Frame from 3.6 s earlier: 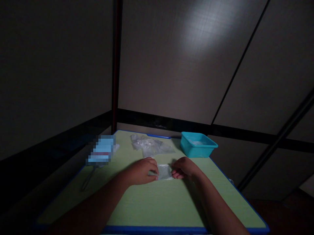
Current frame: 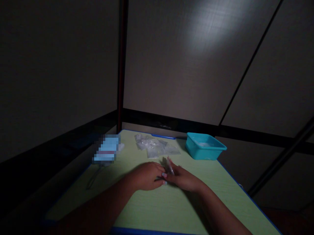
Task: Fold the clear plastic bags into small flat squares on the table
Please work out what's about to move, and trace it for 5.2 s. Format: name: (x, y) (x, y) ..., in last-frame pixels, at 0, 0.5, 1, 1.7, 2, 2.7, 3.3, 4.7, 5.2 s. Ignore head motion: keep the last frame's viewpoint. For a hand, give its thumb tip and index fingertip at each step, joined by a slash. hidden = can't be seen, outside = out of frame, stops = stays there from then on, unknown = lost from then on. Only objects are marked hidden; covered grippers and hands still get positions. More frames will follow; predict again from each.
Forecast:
small folded clear plastic bag: (168, 170) (168, 170) (162, 169) (159, 174) (159, 175) (157, 175) stops
left hand: (164, 183)/(166, 183) (164, 171)/(166, 171) (162, 157)/(160, 156) (158, 167)/(158, 165) (158, 180)/(157, 170) (157, 153)/(157, 154) (160, 163)/(165, 156) (156, 154)/(159, 151) (155, 154)/(158, 152)

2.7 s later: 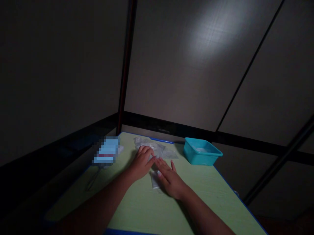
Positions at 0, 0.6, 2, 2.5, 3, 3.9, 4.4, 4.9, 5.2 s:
left hand: (156, 157)/(156, 158) (158, 167)/(163, 161) (154, 158)/(157, 156) (153, 158)/(156, 156) (157, 174)/(156, 166) (156, 187)/(155, 173) (157, 187)/(155, 173) (159, 168)/(158, 163) (158, 167)/(157, 167)
right hand: (159, 175)/(155, 160) (148, 190)/(145, 172) (157, 176)/(152, 163) (151, 189)/(148, 169) (173, 160)/(171, 158) (170, 165)/(169, 166) (163, 174)/(166, 182) (163, 180)/(164, 179) (164, 176)/(166, 175)

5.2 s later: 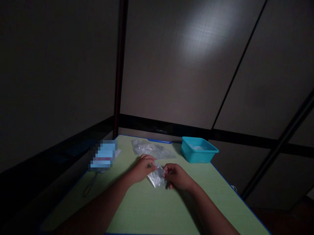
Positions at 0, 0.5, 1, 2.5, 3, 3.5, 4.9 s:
small folded clear plastic bag: (157, 176) (159, 167) (160, 167) (150, 159) (150, 160) (150, 160) hidden
large crinkled clear plastic bag: hidden hidden hidden hidden hidden (196, 145) (157, 157)
left hand: (157, 167)/(155, 168) (156, 161)/(152, 165) (156, 163)/(154, 165) (153, 161)/(153, 159) (152, 162)/(152, 158) (152, 164)/(153, 157) (147, 150)/(147, 151)
right hand: (162, 176)/(164, 175) (164, 166)/(165, 168) (165, 164)/(167, 169) unknown

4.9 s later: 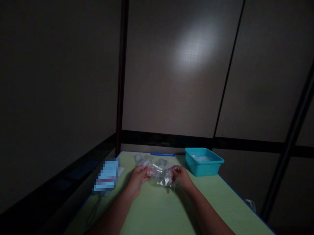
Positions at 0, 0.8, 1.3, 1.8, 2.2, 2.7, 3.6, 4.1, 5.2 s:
large crinkled clear plastic bag: (161, 174) (158, 192) (156, 193) (161, 187) (161, 174) (163, 193) (162, 199) (164, 200) (166, 199)
left hand: (150, 167)/(151, 168) (148, 164)/(146, 179) (144, 162)/(147, 176) unknown
right hand: (169, 168)/(171, 174) (162, 178)/(161, 182) (157, 192)/(156, 177) (169, 167)/(169, 174) (175, 162)/(174, 169) (169, 166)/(168, 172) (171, 166)/(170, 174) (174, 165)/(174, 168) (175, 164)/(174, 166)

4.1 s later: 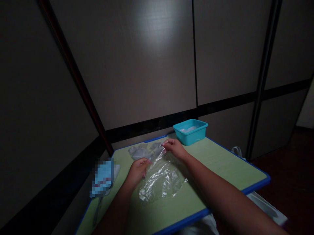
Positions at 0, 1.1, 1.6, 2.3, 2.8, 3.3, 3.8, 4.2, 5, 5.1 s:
left hand: (150, 160)/(151, 164) (150, 160)/(151, 164) (150, 160)/(151, 165) (150, 161)/(152, 164) (150, 160)/(151, 164) (150, 160)/(151, 164) (147, 160)/(148, 165) (144, 159)/(142, 154) (165, 188)/(160, 164) (165, 189)/(160, 164)
right hand: (162, 144)/(164, 147) (163, 143)/(164, 145) (163, 143)/(163, 144) (167, 137)/(164, 143) (162, 147)/(164, 149) (164, 144)/(162, 143) (165, 143)/(164, 145) (167, 153)/(170, 152) (163, 144)/(162, 148) (162, 145)/(159, 152)

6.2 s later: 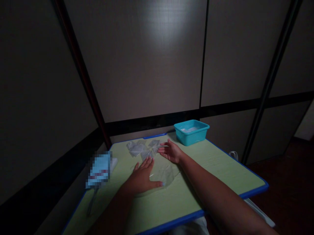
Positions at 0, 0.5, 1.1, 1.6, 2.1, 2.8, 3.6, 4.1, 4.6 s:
right hand: (169, 139)/(162, 145) (164, 141)/(162, 140) (166, 152)/(167, 145) (171, 172)/(167, 165) (168, 168)/(171, 172) (149, 171)/(150, 160) (184, 178)/(185, 164) (148, 186)/(148, 170) (179, 180)/(176, 166)

